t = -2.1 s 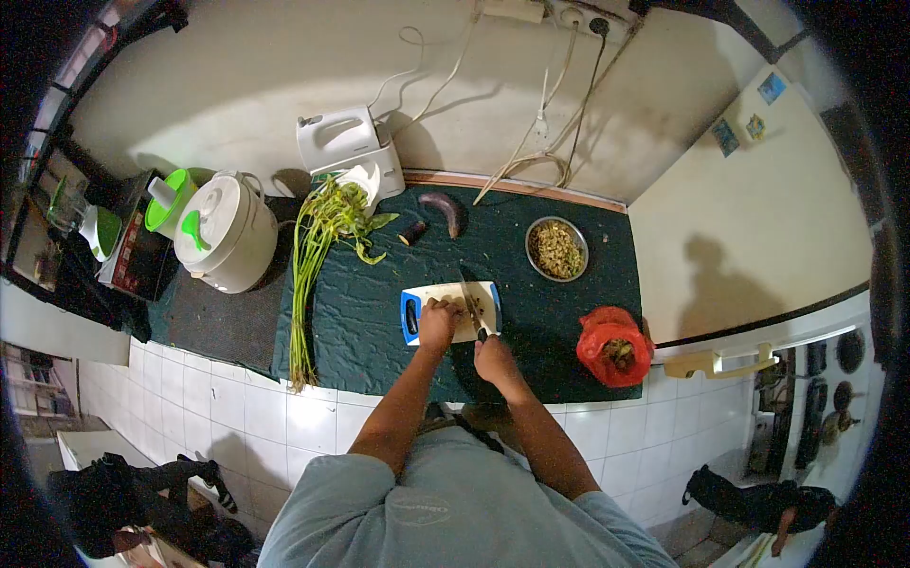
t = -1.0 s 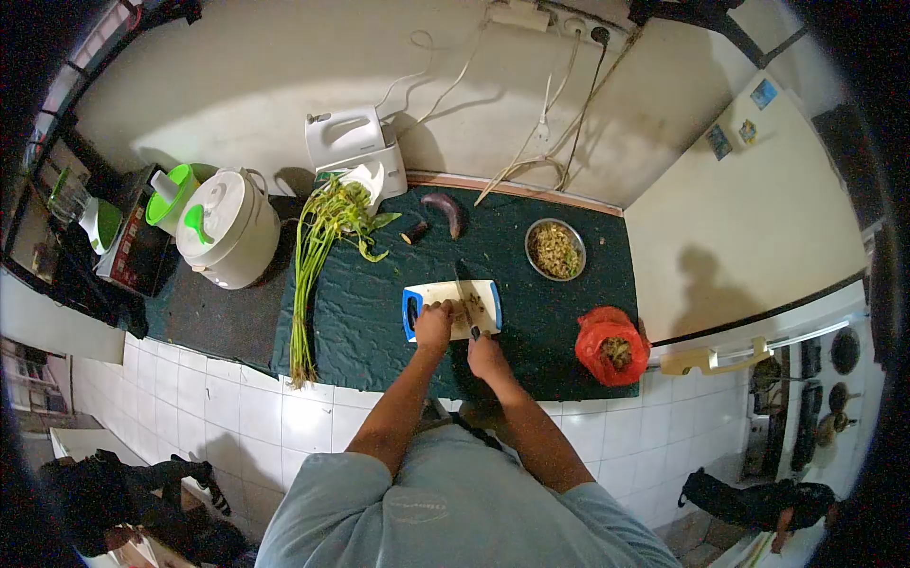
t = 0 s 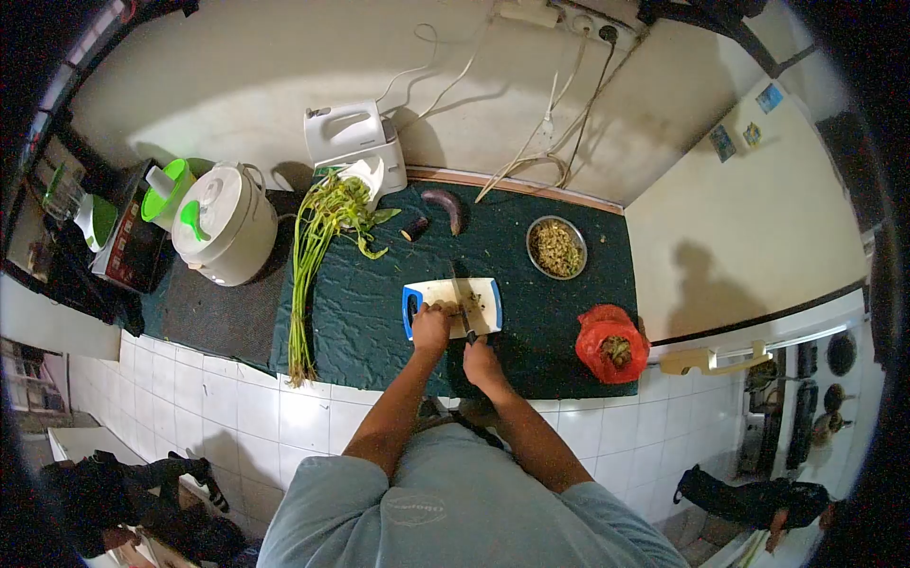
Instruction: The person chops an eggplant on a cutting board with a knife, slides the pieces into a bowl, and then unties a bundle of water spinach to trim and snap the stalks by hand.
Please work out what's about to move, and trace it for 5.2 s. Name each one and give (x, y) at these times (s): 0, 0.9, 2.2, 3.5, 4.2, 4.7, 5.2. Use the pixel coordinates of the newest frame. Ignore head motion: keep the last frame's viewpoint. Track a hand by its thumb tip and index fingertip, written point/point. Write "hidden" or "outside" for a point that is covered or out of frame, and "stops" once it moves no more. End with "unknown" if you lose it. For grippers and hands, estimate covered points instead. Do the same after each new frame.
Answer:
sliced eggplant pieces: (452, 307) (451, 308) (449, 316) (441, 318) stops
left hand: (445, 318)/(447, 314) (445, 312)/(440, 304) (446, 320)/(439, 314) (435, 325)/(439, 320) (436, 330)/(436, 327) (436, 327)/(435, 324) (433, 326)/(428, 314)
right hand: (468, 343)/(478, 342) (463, 342)/(475, 340) (458, 345)/(469, 343) (457, 358)/(469, 358) (456, 342)/(469, 339) (447, 349)/(458, 345) (452, 350)/(460, 352)

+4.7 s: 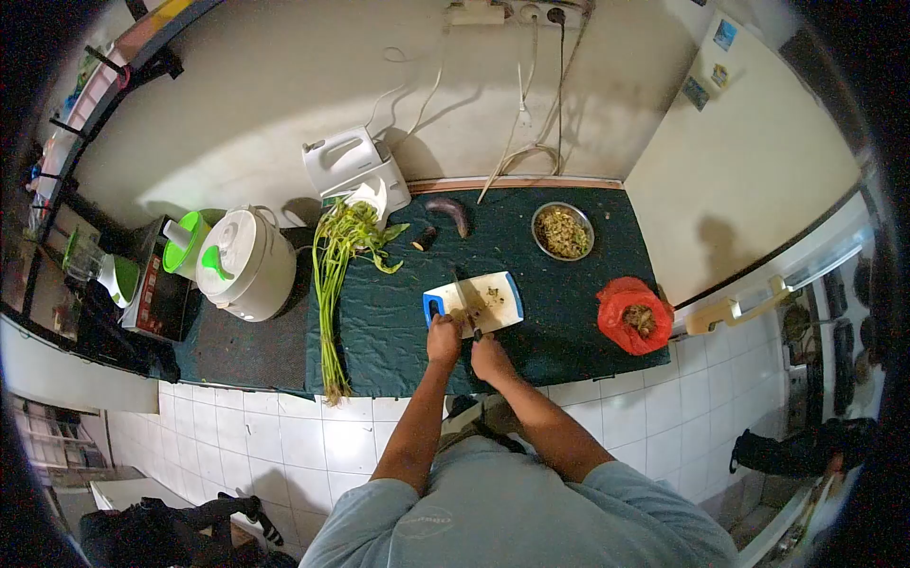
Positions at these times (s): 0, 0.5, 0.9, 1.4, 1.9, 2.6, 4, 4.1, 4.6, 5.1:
left hand: (458, 325)/(457, 324) (455, 325)/(448, 315) (454, 327)/(449, 315) (453, 324)/(444, 317) (452, 321)/(443, 317) (436, 321)/(432, 304) (461, 327)/(466, 319) (462, 328)/(468, 319) (460, 323)/(458, 321) (457, 321)/(450, 313)

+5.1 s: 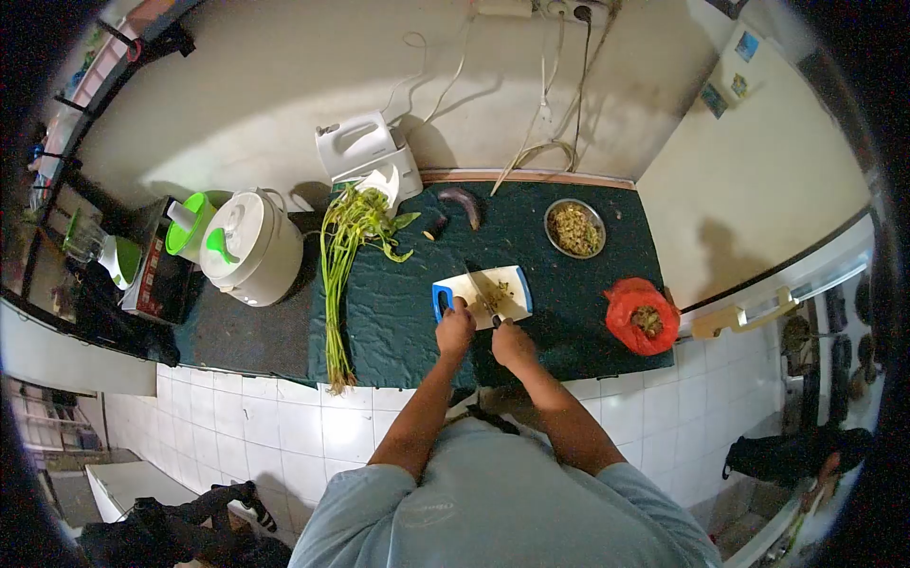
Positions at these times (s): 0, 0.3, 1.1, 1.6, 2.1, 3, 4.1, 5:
kitchen knife with black handle: (482, 294) (483, 299) (480, 299) (477, 304) (476, 310) (480, 313) (506, 305) (504, 306)
sliced eggplant pieces: (479, 305) (479, 307) (481, 306) (481, 307) (483, 305) (488, 302) (505, 291) (505, 291)
left hand: (467, 313)/(460, 305) (466, 314)/(459, 307) (469, 317)/(463, 309) (469, 317)/(459, 306) (469, 316)/(460, 306) (471, 315)/(460, 307) (441, 301)/(440, 299) (446, 312)/(445, 308)
right hand: (496, 329)/(507, 328) (496, 337)/(505, 335) (494, 336)/(504, 334) (497, 341)/(500, 339) (491, 345)/(500, 345) (497, 347)/(506, 343) (517, 343)/(530, 340) (520, 346)/(533, 343)

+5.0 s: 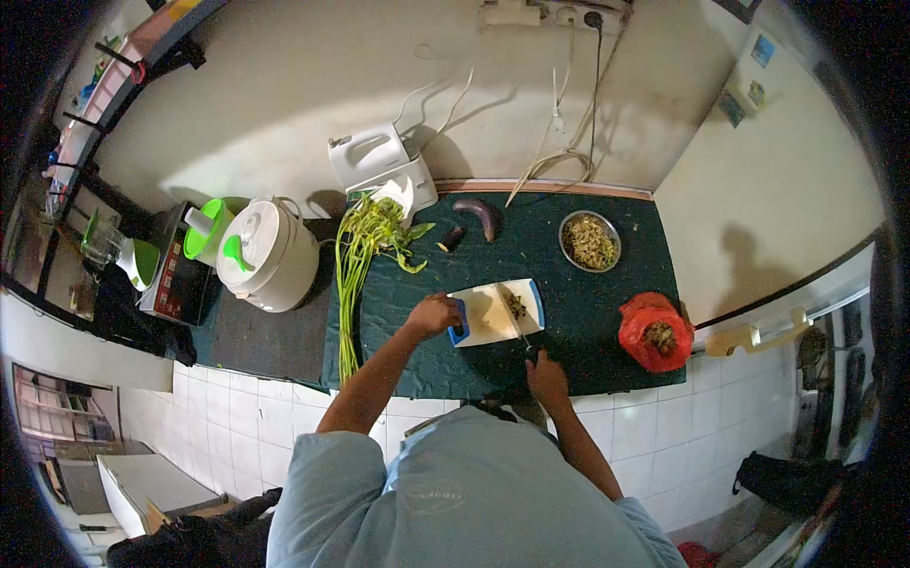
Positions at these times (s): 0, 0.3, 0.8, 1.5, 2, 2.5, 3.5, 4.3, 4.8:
kitchen knife with black handle: (515, 321) (508, 329) (513, 316) (507, 313) (507, 311) (502, 309) (492, 314) (488, 314) (495, 327)
sliced eggplant pieces: (516, 305) (516, 305) (502, 314) (499, 316) (499, 317) (496, 319) (489, 324) (488, 322) (513, 309)
left hand: (457, 325)/(457, 321) (483, 321)/(480, 315) (492, 329)/(499, 324) (484, 327)/(485, 312) (477, 338)/(486, 312) (473, 343)/(483, 319) (473, 350)/(481, 320) (470, 349)/(473, 314) (443, 338)/(442, 328)
right hand: (529, 361)/(543, 358) (521, 365)/(535, 364) (520, 352)/(531, 356) (513, 353)/(525, 352) (518, 352)/(530, 351) (516, 347)/(525, 343) (510, 355)/(518, 348) stops

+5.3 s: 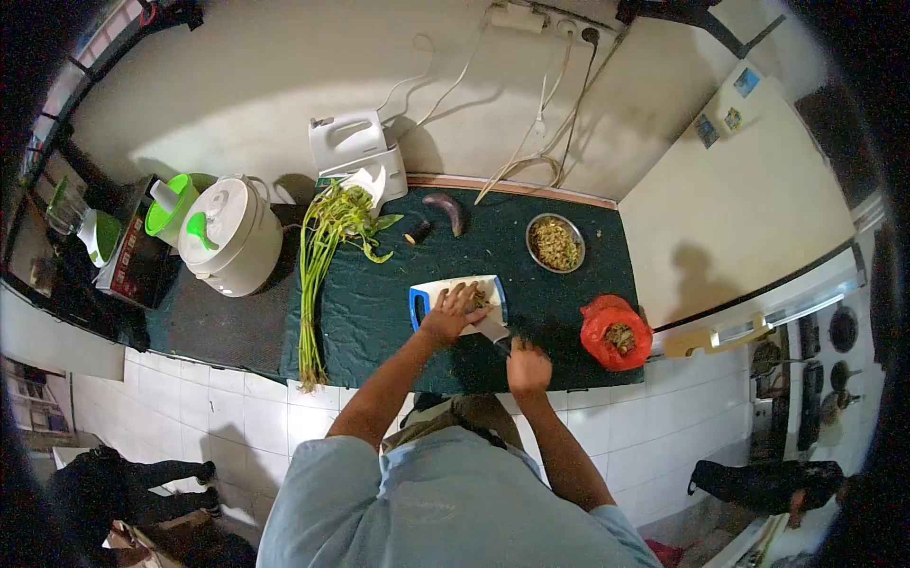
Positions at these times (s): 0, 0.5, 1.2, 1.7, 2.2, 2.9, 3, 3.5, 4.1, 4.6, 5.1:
kitchen knife with black handle: (492, 329) (508, 331) (512, 341) (494, 349) (480, 347) (552, 252) (557, 251) (566, 260) (570, 266) (535, 294) (471, 317)
white and blue cutting board: (458, 305) (458, 305) (458, 305) (458, 307) (465, 313) (518, 249) (517, 249) (507, 254) (459, 312) (445, 305) (455, 302)
sliced eggplant pieces: (478, 297) (476, 299) (474, 301) (478, 299) (486, 304) (552, 243) stops
left hand: (467, 317)/(491, 309) (466, 321)/(485, 294) (460, 303)/(463, 292) (418, 320)/(410, 302) (439, 327)/(434, 311) (513, 260)/(503, 239) (515, 262)/(507, 242) (511, 274)/(498, 255) (449, 328)/(440, 315) (413, 316)/(401, 303) (335, 331)/(323, 317)
right hand: (514, 355)/(520, 344) (518, 352)/(530, 353) (523, 378)/(528, 393) (506, 382)/(520, 384) (512, 368)/(522, 376) (577, 282)/(580, 292) (585, 279)/(587, 287) (586, 283)/(588, 288) (588, 286)/(589, 293) (563, 309)/(567, 301) (499, 354)/(506, 342)

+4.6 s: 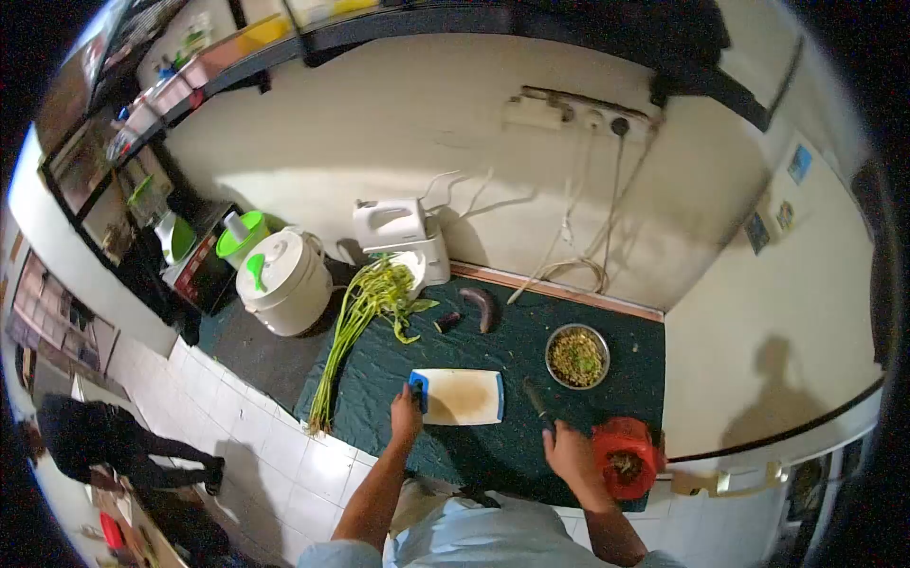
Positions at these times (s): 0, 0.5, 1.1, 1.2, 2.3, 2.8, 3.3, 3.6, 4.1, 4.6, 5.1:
kitchen knife with black handle: (539, 406) (458, 415) (420, 396) (434, 399) stops
bundle of water spinach: (354, 321) (351, 331) (363, 319) (364, 317) (386, 345) (407, 345) (410, 348) (411, 349) (430, 354) (419, 345) (427, 346)
left hand: (415, 399)/(409, 385) (342, 393)/(335, 378) (334, 388)/(323, 376) (340, 385)/(331, 376) (337, 394)/(325, 347) (365, 386)/(360, 347) (385, 390)/(366, 348) (386, 393)/(367, 352) (393, 394)/(389, 352) (394, 377)/(382, 343) (392, 385)/(392, 353)
right hand: (548, 430)/(558, 422) (482, 456)/(494, 446) (425, 430)/(436, 421) (393, 415)/(403, 404) (343, 373)/(349, 360) (377, 364)/(386, 352) (391, 364)/(395, 364) (390, 368)/(396, 366) (408, 369)/(410, 366) (403, 363)/(409, 368) (420, 366)/(425, 365)

